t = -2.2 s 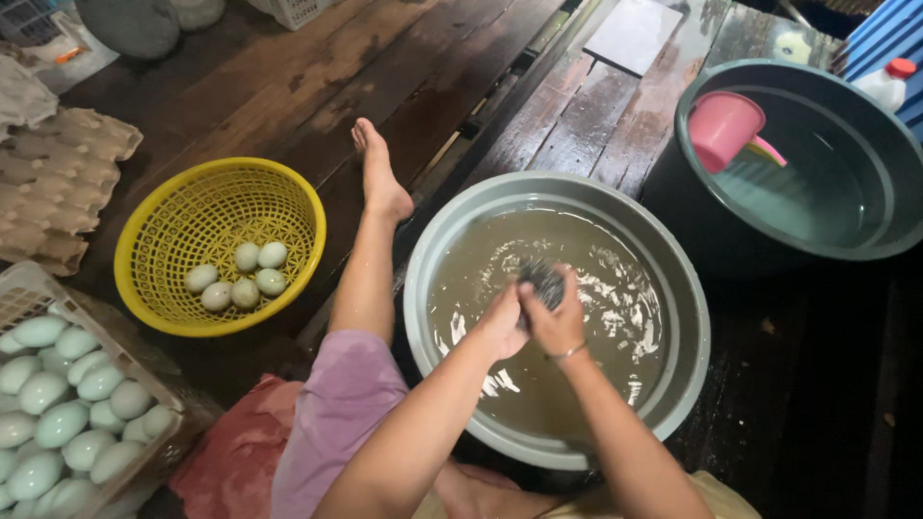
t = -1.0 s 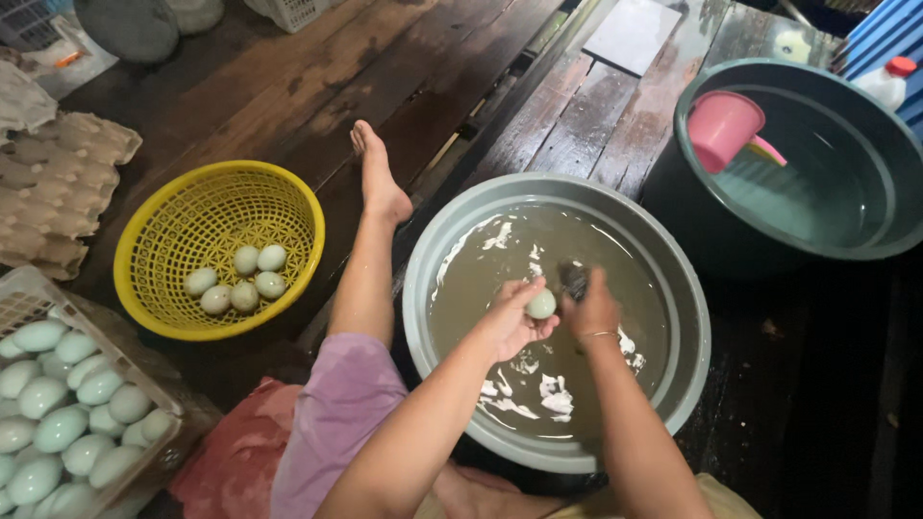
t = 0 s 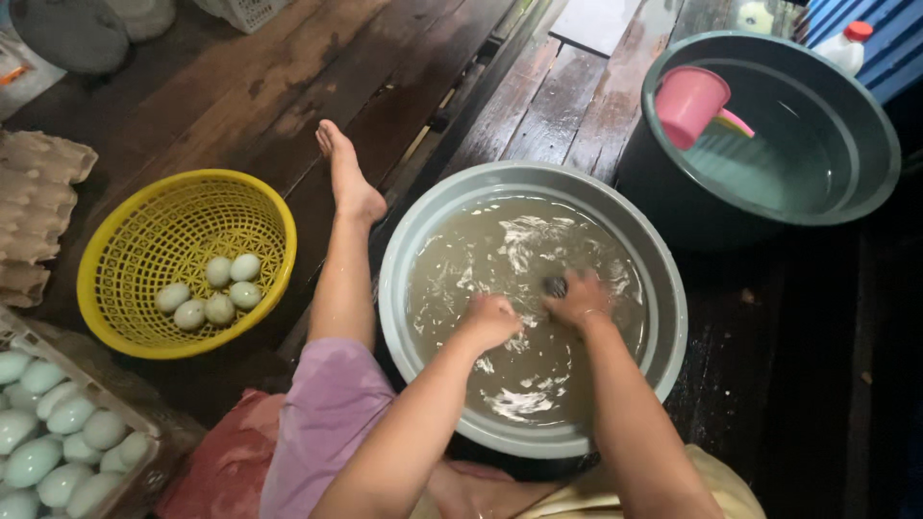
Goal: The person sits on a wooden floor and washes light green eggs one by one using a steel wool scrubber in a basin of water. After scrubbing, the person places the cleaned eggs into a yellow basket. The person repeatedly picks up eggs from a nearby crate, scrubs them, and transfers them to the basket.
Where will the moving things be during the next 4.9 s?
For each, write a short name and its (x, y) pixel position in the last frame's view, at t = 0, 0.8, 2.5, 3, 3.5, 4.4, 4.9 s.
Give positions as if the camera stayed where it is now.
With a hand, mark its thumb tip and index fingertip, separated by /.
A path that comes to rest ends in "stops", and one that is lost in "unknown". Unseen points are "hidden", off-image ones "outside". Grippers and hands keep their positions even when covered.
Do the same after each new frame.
steel wool scrubber: (555, 287) hidden hidden (556, 285) (572, 280) (520, 277) (551, 254)
light green egg: hidden hidden hidden hidden (546, 292) (532, 293) (523, 294)
left hand: (520, 321)/(513, 319) (505, 321)/(494, 297) (14, 497)/outside outside (390, 270)/(400, 253) (508, 249)/(519, 259) (519, 263)/(527, 269)
right hand: (538, 301)/(560, 278) (549, 324)/(555, 304) unknown

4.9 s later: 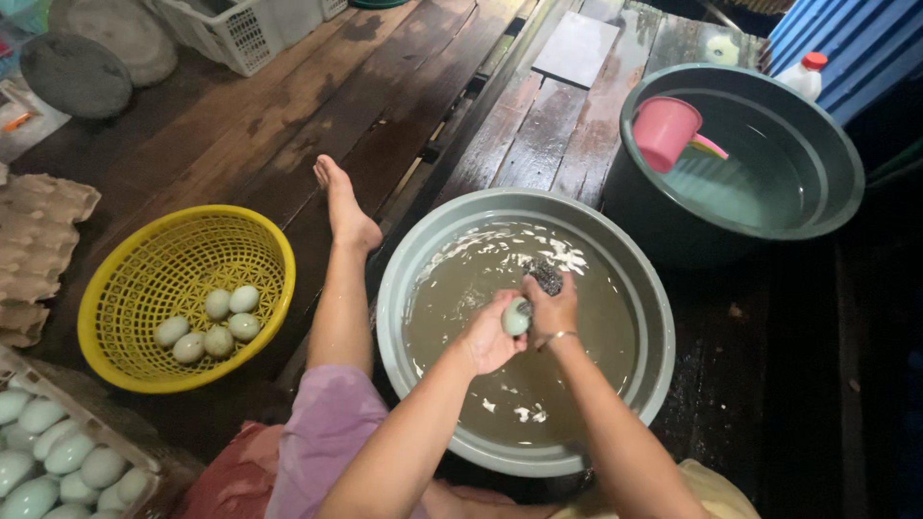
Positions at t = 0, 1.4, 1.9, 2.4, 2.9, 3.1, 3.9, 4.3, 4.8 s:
steel wool scrubber: (542, 277) (550, 279) (523, 292) (530, 281) (508, 301) (542, 277) (550, 304) (511, 296) (551, 277)
light green egg: (516, 317) (517, 317) (493, 303) (506, 310) (512, 313) (514, 315) (507, 310) stops
left hand: (511, 287)/(520, 293) (496, 278)/(523, 297) (490, 278)/(506, 293) (505, 290)/(516, 303) (509, 285)/(518, 297) (513, 287)/(522, 302) (502, 281)/(517, 299) stops
right hand: (508, 297)/(531, 286) (527, 285)/(555, 272) (506, 296)/(533, 271) (511, 285)/(532, 270) (512, 285)/(535, 271) (523, 281)/(547, 271) (542, 316)/(552, 288) (494, 298)/(515, 277) (532, 285)/(555, 268)

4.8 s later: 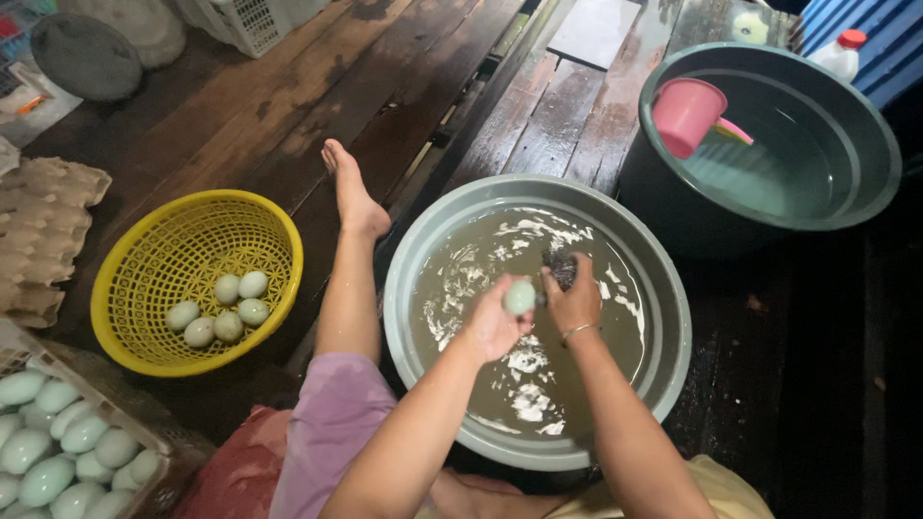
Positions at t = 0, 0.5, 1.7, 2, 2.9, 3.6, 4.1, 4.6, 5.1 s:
steel wool scrubber: (561, 268) (511, 293) (565, 265) (554, 288) (528, 287) (526, 288) (550, 270) (537, 278) (557, 277)
light green egg: (519, 297) hidden (524, 302) (516, 295) hidden (501, 293) (521, 308) (515, 308) (510, 294)
left hand: (509, 276)/(526, 280) (492, 269)/(505, 271) (516, 277)/(530, 278) (508, 267)/(516, 280) (512, 281)/(518, 290) (498, 270)/(518, 283) (522, 274)/(532, 297) (516, 269)/(533, 292) (501, 265)/(506, 277)
right hand: (541, 277)/(565, 259) (528, 271)/(545, 258) (545, 278)/(577, 256) (541, 300)/(557, 282) (522, 278)/(548, 261) (517, 289)/(541, 266) (519, 286)/(545, 270) (511, 286)/(541, 265) (539, 290)/(562, 275)

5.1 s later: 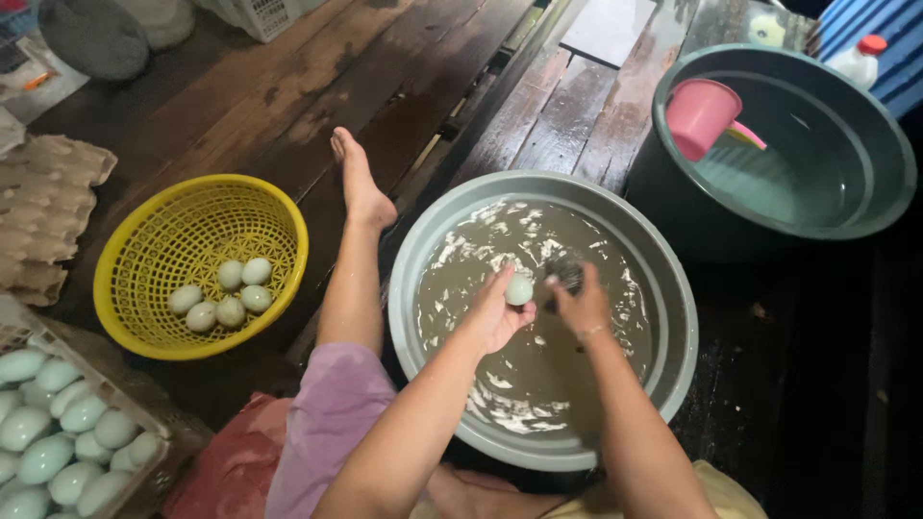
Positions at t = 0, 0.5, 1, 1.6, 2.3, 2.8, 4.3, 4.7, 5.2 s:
steel wool scrubber: (565, 274) (546, 278) (559, 268) (523, 290) (542, 274) (551, 297) (540, 277) (563, 266) (569, 264)
light green egg: (518, 290) (521, 298) (528, 305) (525, 303) (521, 302) (522, 294) (520, 307) (530, 305) (529, 303)
left hand: (510, 260)/(515, 272) (515, 268)/(521, 279) (526, 270)/(533, 282) (507, 264)/(515, 276) (519, 275)/(525, 287) (512, 270)/(534, 278) (523, 266)/(536, 291) (535, 271)/(543, 298) (529, 279)/(546, 298)
right hand: (547, 286)/(570, 272) (526, 277)/(556, 262) (534, 270)/(564, 259) (516, 280)/(544, 257) (532, 273)/(562, 257) (545, 316)/(555, 291) (520, 280)/(546, 260) (539, 268)/(567, 257) (551, 272)/(582, 260)

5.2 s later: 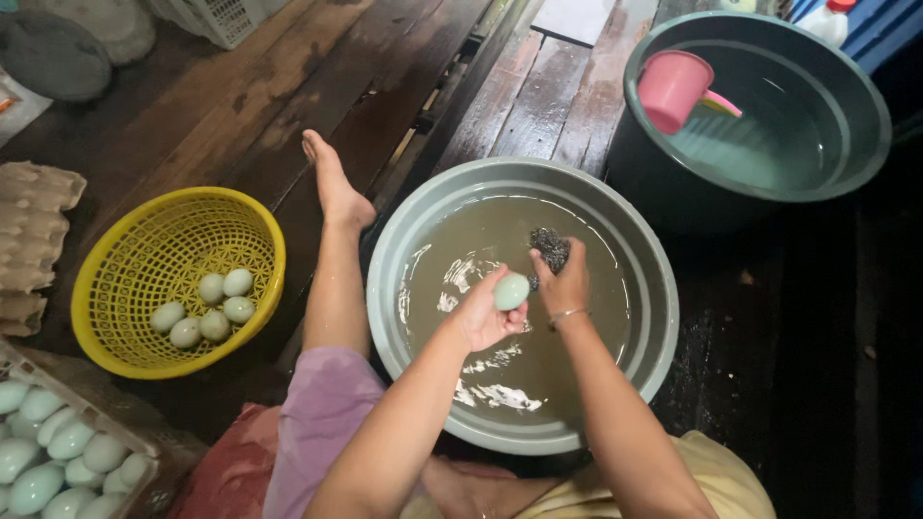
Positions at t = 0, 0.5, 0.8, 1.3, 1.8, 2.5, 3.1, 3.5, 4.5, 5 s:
steel wool scrubber: (549, 249) (533, 260) (528, 258) (553, 282) hidden hidden (510, 281) (532, 285) hidden hidden
light green egg: (511, 291) (493, 281) (505, 296) (499, 301) hidden hidden (470, 275) (479, 289) (190, 326) hidden
stained light green egg: hidden hidden hidden hidden hidden hidden (529, 258) (550, 265) hidden hidden
left hand: (508, 268)/(526, 285) (488, 260)/(501, 271) (506, 262)/(514, 283) (523, 313)/(509, 303) (492, 320)/(485, 310) (469, 314)/(455, 301) (436, 252)/(480, 254) (492, 308)/(481, 282) (202, 328)/(171, 308) outside
right hand: (532, 259)/(562, 244) (512, 264)/(536, 239) (506, 263)/(531, 245) (539, 293)/(559, 270) (528, 332)/(530, 323) (503, 324)/(507, 320) (506, 299)/(517, 269) (526, 303)/(535, 279) unknown

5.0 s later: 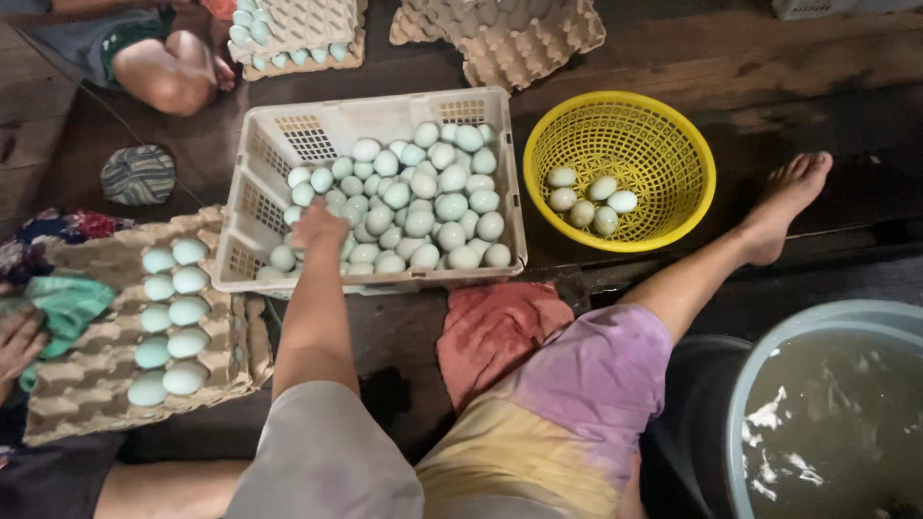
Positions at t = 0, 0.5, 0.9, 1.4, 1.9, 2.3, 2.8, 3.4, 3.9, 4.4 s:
steel wool scrubber: hidden outside (884, 515) (840, 471) (895, 473) (908, 474) outside outside outside (918, 450)
stained light green egg: hidden hidden hidden (902, 478) (855, 434) (863, 419) (874, 460) (876, 460) (878, 459) hidden
left hand: (341, 220)/(326, 204) (340, 223)/(326, 222) (375, 194)/(367, 169) (885, 175)/(846, 170) outside/(876, 185) outside/(858, 181) (912, 176)/(863, 173) stops

